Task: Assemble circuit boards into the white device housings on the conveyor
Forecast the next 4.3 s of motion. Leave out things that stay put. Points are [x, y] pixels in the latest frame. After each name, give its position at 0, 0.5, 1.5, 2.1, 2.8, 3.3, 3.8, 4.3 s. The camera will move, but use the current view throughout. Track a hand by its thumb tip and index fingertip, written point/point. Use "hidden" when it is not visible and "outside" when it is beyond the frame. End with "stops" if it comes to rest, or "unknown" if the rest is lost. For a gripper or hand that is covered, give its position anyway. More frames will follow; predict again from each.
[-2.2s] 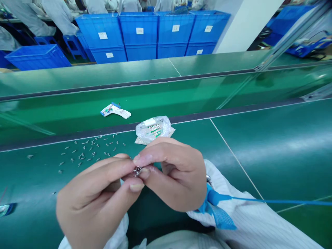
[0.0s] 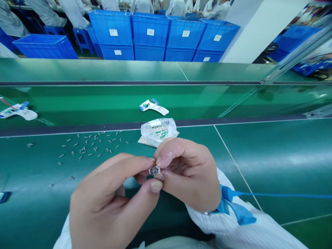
small cluster of metal springs: [155, 171] [155, 171] [156, 169] [158, 171] [159, 173] [158, 177] [160, 180] [157, 180]
left hand: [152, 174]/[156, 170] [148, 171]/[154, 174] [149, 171]/[157, 181] [148, 174]/[156, 186] [147, 175]/[155, 184] [147, 177]/[152, 186] [151, 176]/[152, 185] [159, 167]/[152, 180]
right hand: [149, 175]/[164, 176] [154, 173]/[156, 174] [154, 174]/[163, 169] [158, 192]/[173, 172] [159, 195]/[167, 168] [161, 179]/[163, 184] [159, 184]/[165, 185] [159, 176]/[159, 186]

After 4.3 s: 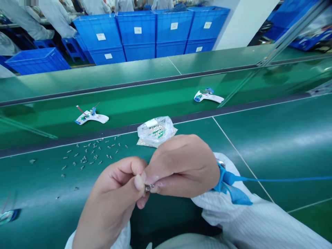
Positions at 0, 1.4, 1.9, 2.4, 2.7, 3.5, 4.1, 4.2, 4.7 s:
small cluster of metal springs: [148, 187] hidden [155, 158] [180, 191] [181, 208] hidden hidden [198, 222] [188, 200]
white device housing with circuit board: [209, 96] [218, 89] [214, 123] [263, 146] stops
right hand: [150, 183]/[151, 194] [222, 95]/[226, 94] [223, 131]/[226, 129] [209, 203]/[204, 193] [179, 202]/[178, 208] [204, 210]/[200, 220] [206, 223]/[199, 227] [205, 221]/[205, 228] [189, 191]/[187, 200]

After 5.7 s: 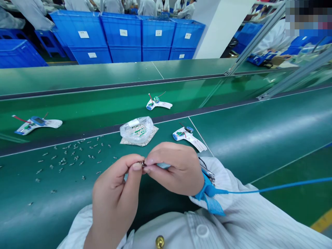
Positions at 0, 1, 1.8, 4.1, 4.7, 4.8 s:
small cluster of metal springs: [143, 165] [146, 173] [149, 177] [174, 175] stops
white device housing with circuit board and red cable: [159, 104] [159, 104] [159, 104] [176, 114] [170, 176] [170, 178]
left hand: [138, 160]/[149, 161] [146, 170]/[146, 174] [148, 174]/[153, 180] [152, 141]/[152, 140] [154, 160]/[153, 147] [151, 156]/[153, 147]
right hand: [143, 163]/[146, 168] [147, 168]/[151, 176] [151, 175]/[155, 181] [182, 122]/[181, 117] [171, 206]/[161, 186] [168, 215]/[157, 194]

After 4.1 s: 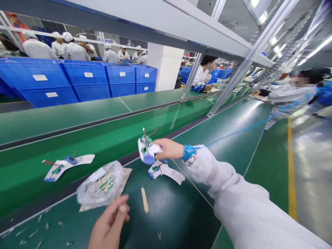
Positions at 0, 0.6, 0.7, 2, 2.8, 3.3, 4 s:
white device housing with circuit board and red cable: [149, 149] outside outside outside outside outside outside
left hand: [121, 202]/[125, 193] outside/[117, 224] outside/[117, 225] outside/[73, 234] outside/[68, 226] outside/[56, 233] outside/[63, 232]
right hand: [155, 158]/[154, 152] outside outside [98, 217]/[100, 219] outside outside outside

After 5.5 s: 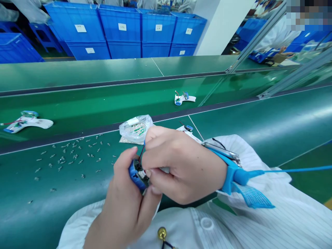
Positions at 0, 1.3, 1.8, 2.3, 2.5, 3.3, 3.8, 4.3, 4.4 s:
white device housing with circuit board and red cable: [143, 180] [188, 75] stops
white device housing with circuit board and red cable: [185, 99] hidden hidden [167, 105] [143, 137] [151, 176] [154, 177] [145, 188] [145, 187]
right hand: [151, 166]/[167, 178] [189, 85]/[191, 83] unknown

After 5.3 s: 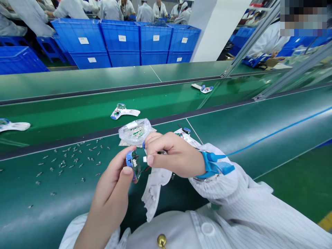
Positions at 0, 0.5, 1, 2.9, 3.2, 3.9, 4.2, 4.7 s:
white device housing with circuit board and red cable: [155, 180] [151, 187] [149, 184] [195, 87] stops
white device housing with circuit board and red cable: [125, 112] [125, 112] [125, 112] [152, 108] [153, 161] [151, 181] [141, 170] [141, 170]
left hand: [129, 163]/[131, 148] [129, 174]/[133, 152] [132, 175]/[135, 149] [142, 166]/[145, 162] [136, 142]/[146, 142] [133, 171]/[131, 154] [138, 172]/[127, 157] [137, 170]/[128, 157]
right hand: [141, 158]/[162, 168] [148, 166]/[174, 171] [146, 163]/[166, 175] [159, 107]/[159, 108] [164, 138]/[160, 142] [157, 163]/[144, 158] [136, 175]/[137, 178] [127, 172]/[139, 174]

